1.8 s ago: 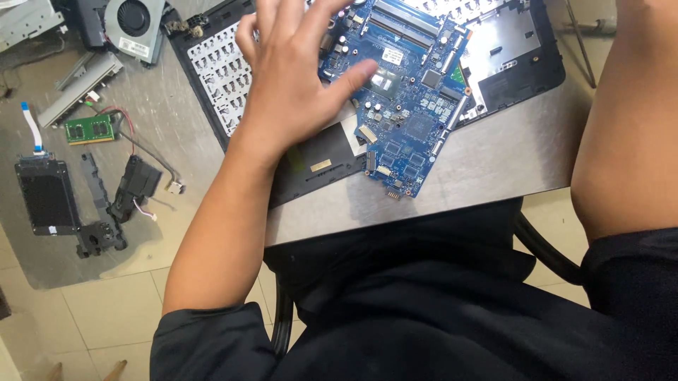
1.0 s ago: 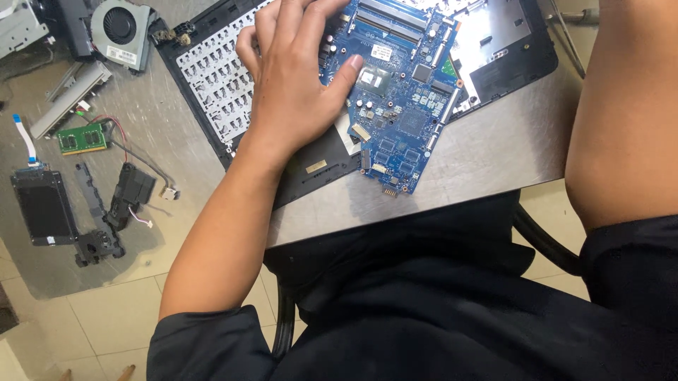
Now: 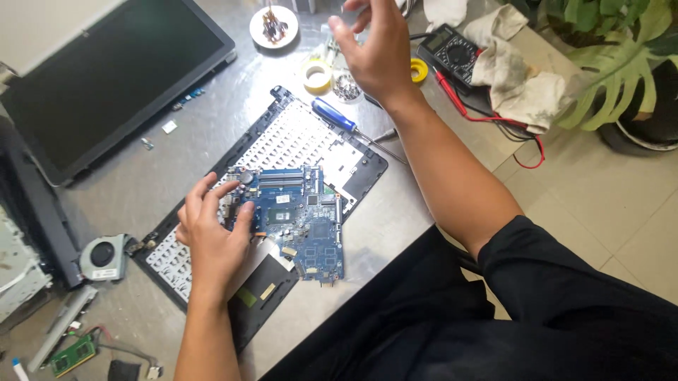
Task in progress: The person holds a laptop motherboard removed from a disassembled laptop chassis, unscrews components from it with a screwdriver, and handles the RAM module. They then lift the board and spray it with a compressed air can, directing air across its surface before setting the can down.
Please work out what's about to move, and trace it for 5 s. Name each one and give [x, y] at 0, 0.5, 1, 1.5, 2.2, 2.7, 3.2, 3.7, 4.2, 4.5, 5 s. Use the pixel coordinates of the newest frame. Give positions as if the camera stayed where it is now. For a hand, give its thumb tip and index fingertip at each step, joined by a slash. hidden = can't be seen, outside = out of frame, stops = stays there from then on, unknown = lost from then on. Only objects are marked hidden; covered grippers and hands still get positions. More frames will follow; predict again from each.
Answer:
blue laptop motherboard: [295, 217] [295, 223] [298, 225] [293, 219] [287, 222] [261, 225] [91, 242] [93, 227] [156, 189] [227, 169] [249, 164]
white and grey cleaning brush: hidden outside hidden hidden [356, 204] [357, 202] [307, 280] [294, 231] [283, 132] [340, 99] [356, 91]
black laptop chassis with silver keyboard plate: [260, 201] [260, 201] [260, 201] [260, 201] [260, 201] [260, 201] [261, 216] [266, 183] [232, 180] [153, 191] [153, 191]
left hand: [249, 208]/[240, 189] [238, 202]/[226, 193] [258, 215]/[226, 187] [257, 213]/[230, 185] [224, 204]/[204, 177] [184, 205]/[173, 186] [50, 245]/[44, 232] [36, 246]/[40, 222] [93, 228]/[123, 186] [176, 234]/[192, 196] [248, 224]/[271, 201]
right hand: [333, 21]/[349, 7] [312, 3]/outside unknown

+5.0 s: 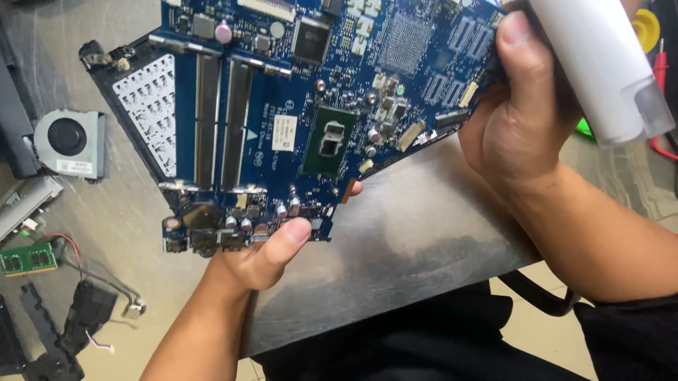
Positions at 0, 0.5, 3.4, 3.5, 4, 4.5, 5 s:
blue laptop motherboard: [334, 111] [329, 108] [239, 182] [223, 200] [161, 211] [205, 208] [190, 162]
white and grey cleaning brush: [599, 58] [588, 49] [370, 212] [393, 159] [266, 281] [277, 221] [262, 287]
left hand: [309, 222]/[348, 186] [307, 216]/[343, 182] [109, 202]/[209, 132] [75, 210]/[184, 138] [58, 239]/[217, 247] [74, 193]/[198, 173] [90, 196]/[229, 150]
right hand: [517, 30]/outside [509, 27]/outside [361, 221]/[369, 202] [337, 184]/[354, 134] [254, 302]/[209, 215] [230, 224]/[211, 200] [223, 268]/[200, 253]

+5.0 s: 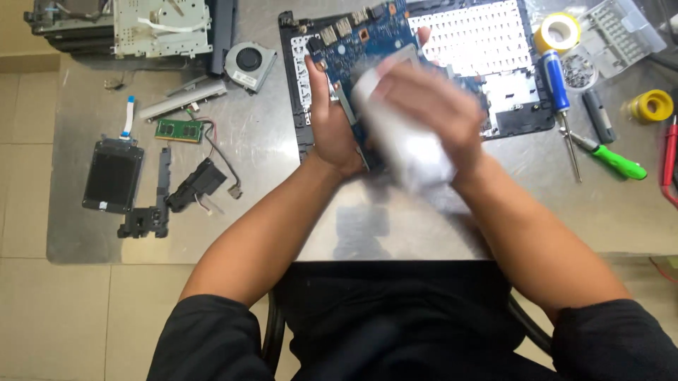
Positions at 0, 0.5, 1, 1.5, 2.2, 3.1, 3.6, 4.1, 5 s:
blue laptop motherboard: [376, 55] [373, 90] [396, 98] [368, 76] [392, 103] [399, 50] [399, 46] [387, 58] [425, 76]
white and grey cleaning brush: [400, 132] [431, 120] [480, 70] [424, 111] [458, 80] [400, 139] [413, 127] hidden hidden
left hand: [307, 60]/[402, 54] [321, 62]/[388, 75] [322, 68]/[398, 57] [317, 67]/[400, 74] [324, 68]/[417, 50] [325, 74]/[402, 72] [321, 67]/[415, 57] [286, 39]/[294, 20] [381, 66]/[426, 67]
right hand: [374, 120]/[389, 84] [405, 109]/[412, 78] [424, 78]/[468, 36] [393, 102]/[420, 65] [422, 73]/[458, 36] [385, 121]/[389, 95] [404, 147]/[399, 83] [532, 11]/[547, 11] unknown

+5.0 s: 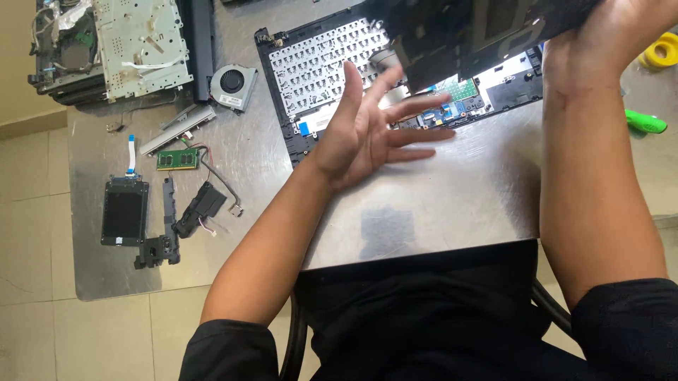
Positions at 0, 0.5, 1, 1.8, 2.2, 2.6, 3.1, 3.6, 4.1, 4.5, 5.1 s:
blue laptop motherboard: [395, 69] [419, 76] [369, 52] [334, 48] [318, 52] [322, 51] [342, 48] [339, 52] [362, 57] [364, 61] [365, 47]
white and grey cleaning brush: hidden hidden hidden [405, 108] [416, 77] [431, 57] [412, 100] [421, 80] [450, 51] [445, 53] [399, 120]
left hand: [342, 67]/[398, 59] [374, 95]/[352, 26] [341, 61]/[350, 57] [312, 58]/[334, 68] [300, 53]/[321, 39] [298, 54]/[312, 35] [316, 57]/[347, 44] [324, 60]/[358, 60] [326, 61]/[370, 40] [318, 62]/[372, 40] [305, 71]/[376, 56]

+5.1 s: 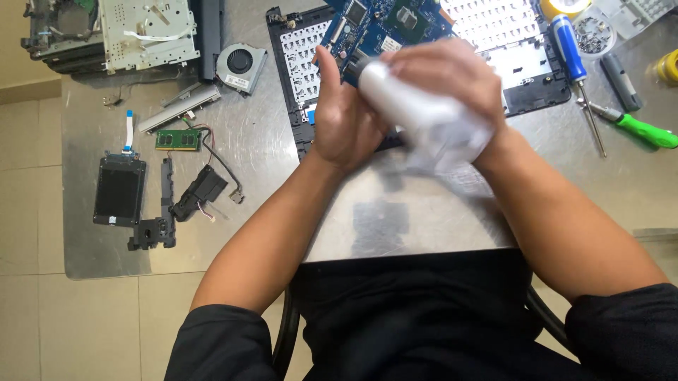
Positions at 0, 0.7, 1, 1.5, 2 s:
blue laptop motherboard: [390, 30] [385, 47] [382, 42] [380, 44] [396, 75]
white and grey cleaning brush: [422, 111] [473, 53] [476, 46] [462, 65] [612, 13]
left hand: [323, 51]/[401, 40] [312, 50]/[412, 38] [339, 66]/[391, 37] [333, 48]/[399, 34] [333, 31]/[330, 37]
right hand: [398, 120]/[401, 76] [419, 72]/[445, 32] [421, 63]/[443, 21] [423, 74]/[434, 39] outside

